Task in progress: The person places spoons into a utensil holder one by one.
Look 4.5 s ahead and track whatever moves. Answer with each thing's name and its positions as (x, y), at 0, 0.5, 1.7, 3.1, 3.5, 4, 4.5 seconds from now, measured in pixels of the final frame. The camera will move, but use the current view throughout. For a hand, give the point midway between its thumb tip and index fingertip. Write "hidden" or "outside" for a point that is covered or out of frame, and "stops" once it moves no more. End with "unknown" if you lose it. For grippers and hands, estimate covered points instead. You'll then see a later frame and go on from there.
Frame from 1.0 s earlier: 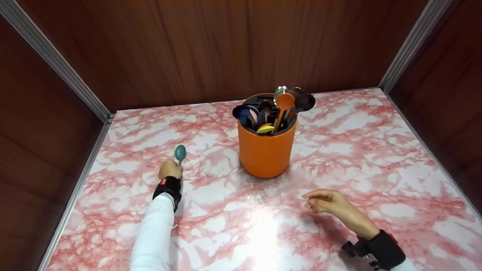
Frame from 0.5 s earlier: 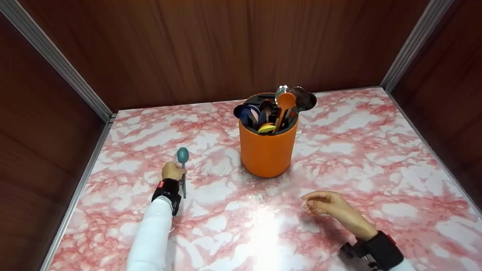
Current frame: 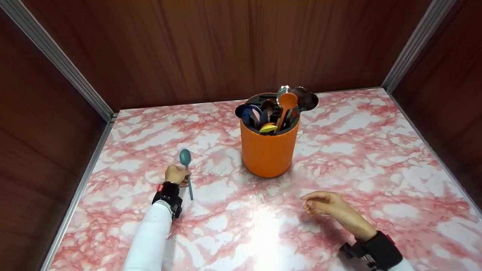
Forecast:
teal plastic spoon: (188, 173) (197, 173) (236, 182) (261, 181) (263, 171) (264, 150) hidden
left hand: (193, 169) (203, 169) (242, 179) (268, 178) (270, 168) (271, 148) unknown
right hand: (308, 198) (305, 198) (290, 200) (282, 199) (286, 190) (286, 173) unknown

